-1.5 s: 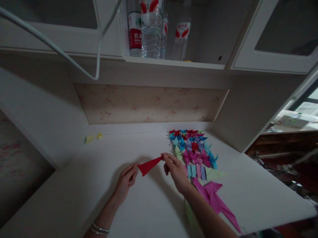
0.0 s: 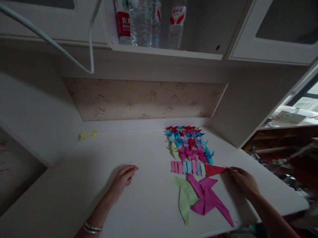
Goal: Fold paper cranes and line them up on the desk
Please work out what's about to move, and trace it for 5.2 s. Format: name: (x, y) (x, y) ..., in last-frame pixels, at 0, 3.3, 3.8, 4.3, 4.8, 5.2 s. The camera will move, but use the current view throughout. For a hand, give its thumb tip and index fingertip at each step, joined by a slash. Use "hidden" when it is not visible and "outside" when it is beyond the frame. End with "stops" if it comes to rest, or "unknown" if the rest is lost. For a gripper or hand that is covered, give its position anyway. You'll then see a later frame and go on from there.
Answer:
small yellow paper crane: (94, 134) hidden hidden hidden (131, 147) (132, 165)
left hand: (136, 170)/(138, 170) (102, 132)/(100, 134) unknown

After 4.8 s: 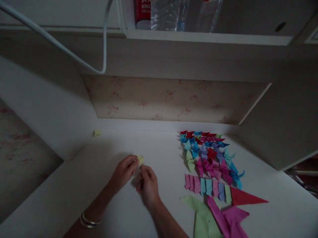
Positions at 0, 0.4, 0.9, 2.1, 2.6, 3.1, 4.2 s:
small yellow paper crane: (141, 160) (143, 175) (143, 167) stops
left hand: (138, 160)/(138, 162) (141, 180)/(143, 177) (139, 170)/(139, 169) stops
right hand: (143, 168)/(139, 171) (145, 169)/(140, 171) (148, 167)/(152, 159) (149, 166)/(150, 166) stops

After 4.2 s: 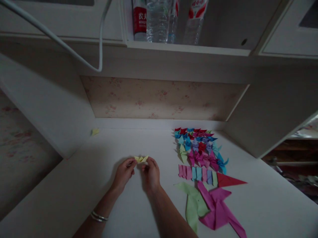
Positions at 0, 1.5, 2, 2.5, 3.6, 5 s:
small yellow paper crane: (141, 159) (168, 131) (175, 131) stops
small green paper crane: (95, 132) (95, 132) (95, 132) (95, 132) (95, 131) (145, 165)
left hand: (138, 161)/(138, 160) (166, 130)/(166, 131) (173, 130)/(172, 130) (159, 131)/(160, 129) (96, 136)/(98, 135) (140, 162)/(142, 161)
right hand: (147, 158)/(147, 158) (140, 180)/(138, 184) unknown

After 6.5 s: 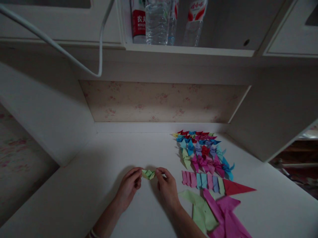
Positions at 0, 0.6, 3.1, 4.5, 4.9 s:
small green paper crane: (148, 174) (147, 161) (177, 136) stops
left hand: (142, 171)/(143, 170) (138, 168)/(139, 167) (144, 176)/(144, 180) stops
right hand: (157, 170)/(155, 171) (156, 160)/(154, 160) unknown

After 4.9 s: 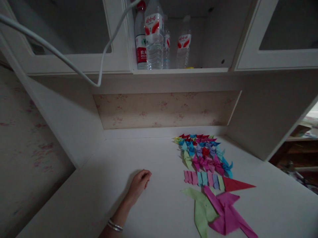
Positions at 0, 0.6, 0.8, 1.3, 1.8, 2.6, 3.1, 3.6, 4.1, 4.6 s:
large magenta origami piece: (225, 210) (225, 210) (225, 210) (225, 210) (225, 210) (225, 210) (225, 210) (224, 212) (221, 208) (189, 213)
large light green origami piece: (202, 208) (202, 208) (202, 208) (202, 208) (202, 208) (202, 208) (202, 208) (203, 208) (200, 204) (169, 198)
left hand: (151, 174)/(151, 177) (152, 173)/(151, 178) (152, 174)/(152, 178) (153, 175)/(153, 178) (153, 175)/(153, 179) (153, 176)/(154, 180) (153, 176)/(155, 180) (199, 212)/(204, 215) (209, 236)/(214, 231) (178, 224)/(184, 216)

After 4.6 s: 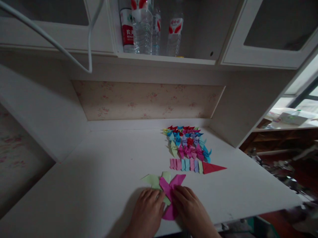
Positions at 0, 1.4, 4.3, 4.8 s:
red folded paper triangle: (211, 168) (211, 168) (207, 164) (203, 168)
large magenta origami piece: (172, 193) (150, 185) (111, 137) (110, 138)
large light green origami piece: (156, 182) (134, 192) (95, 138) (97, 139)
left hand: (162, 203)/(168, 196) (144, 179)/(143, 173) (114, 146)/(116, 143) (178, 166)/(178, 161)
right hand: (178, 201)/(170, 191) (167, 187)/(163, 185) (214, 166)/(212, 164) (209, 171)/(206, 166)

